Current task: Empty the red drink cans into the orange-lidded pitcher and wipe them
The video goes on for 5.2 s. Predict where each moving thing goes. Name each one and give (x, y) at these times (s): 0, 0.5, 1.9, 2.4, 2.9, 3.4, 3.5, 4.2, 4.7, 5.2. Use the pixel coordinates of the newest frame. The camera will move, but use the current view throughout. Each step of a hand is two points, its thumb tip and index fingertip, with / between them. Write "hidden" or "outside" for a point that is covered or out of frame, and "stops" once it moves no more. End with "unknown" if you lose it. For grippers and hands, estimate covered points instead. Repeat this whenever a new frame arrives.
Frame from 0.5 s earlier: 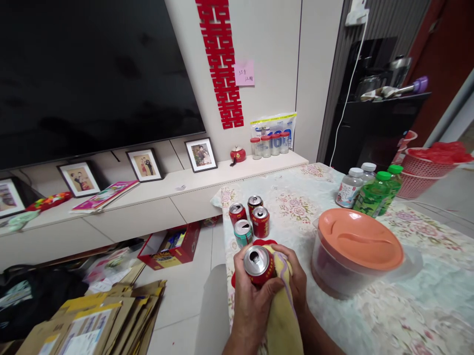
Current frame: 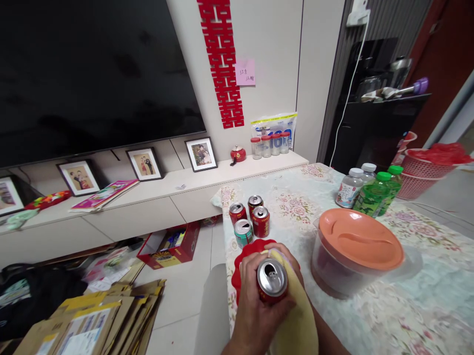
red drink can: (272, 281) (263, 269) (262, 266) (261, 268) (254, 268) (256, 274) (259, 274) (258, 273) (258, 275) (263, 280)
yellow cloth: hidden hidden hidden (283, 314) (274, 309) (283, 314) (286, 315) (278, 315) (276, 316) (282, 316)
left hand: (291, 294)/(268, 258) (276, 277)/(259, 248) (278, 273)/(261, 251) (272, 276)/(259, 249) (262, 272)/(248, 246) (272, 278)/(248, 253) (272, 280)/(251, 255) (271, 282)/(251, 251) (271, 283)/(251, 252) (271, 293)/(258, 258)

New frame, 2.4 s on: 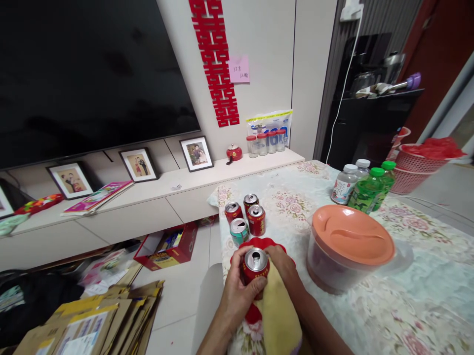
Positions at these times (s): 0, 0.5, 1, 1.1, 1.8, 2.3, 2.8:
red drink can: (256, 267) (249, 267) (251, 273) (254, 273) (253, 272) (253, 274) (258, 279)
yellow cloth: (280, 311) (271, 307) (280, 311) (283, 311) (274, 312) (272, 313) (278, 314)
left hand: (266, 275)/(253, 248) (256, 271)/(243, 245) (266, 277)/(243, 252) (267, 279)/(246, 254) (266, 281)/(246, 250) (265, 282)/(246, 251) (266, 291)/(253, 257)
right hand: (258, 266)/(261, 259) (264, 250)/(261, 244) (258, 258)/(256, 259) (258, 267)/(258, 262) (267, 255)/(261, 259) (266, 262)/(258, 253) (269, 262)/(260, 252)

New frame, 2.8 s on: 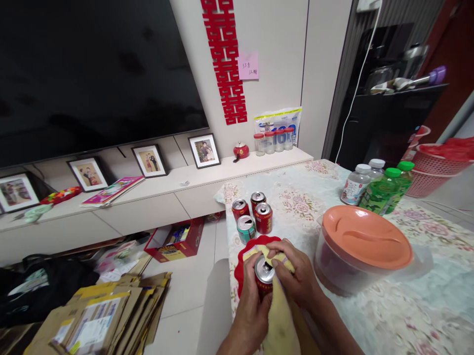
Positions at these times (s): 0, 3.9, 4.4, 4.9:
red drink can: (264, 276) (414, 209) stops
yellow cloth: (284, 312) (289, 283) stops
right hand: (277, 260)/(268, 250) (394, 214)/(406, 213) unknown

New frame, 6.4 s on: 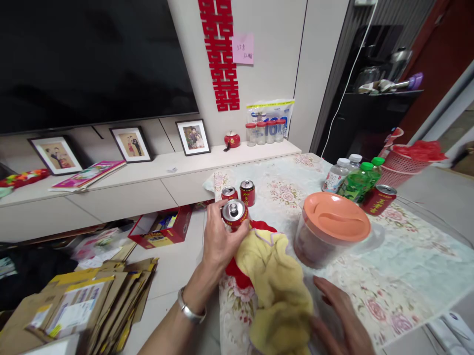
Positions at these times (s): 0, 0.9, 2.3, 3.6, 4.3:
red drink can: (235, 217) (238, 240) (250, 239) (253, 236) (256, 236)
yellow cloth: (274, 286) (301, 322) (283, 303) stops
clear pitcher with orange lid: (330, 232) (330, 232) (329, 233) (299, 232) (293, 233)
left hand: (242, 219)/(229, 203) (245, 242)/(229, 224) (256, 242)/(243, 225) (259, 245)/(244, 224) (260, 246)/(244, 224)
right hand: (312, 324)/(312, 291) (329, 320)/(327, 296) (376, 245)/(370, 234) (319, 210)/(335, 225) (303, 208)/(323, 222)

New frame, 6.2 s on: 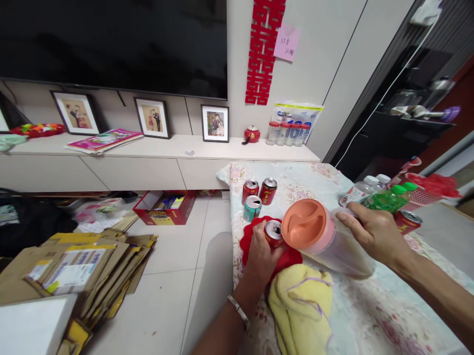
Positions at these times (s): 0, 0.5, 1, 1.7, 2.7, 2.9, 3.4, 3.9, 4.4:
right hand: (338, 214)/(354, 227) (337, 213)/(350, 224) (333, 210)/(350, 221) (331, 209)/(348, 220) (328, 206)/(349, 219) (328, 206)/(349, 218) (326, 206)/(346, 217) stops

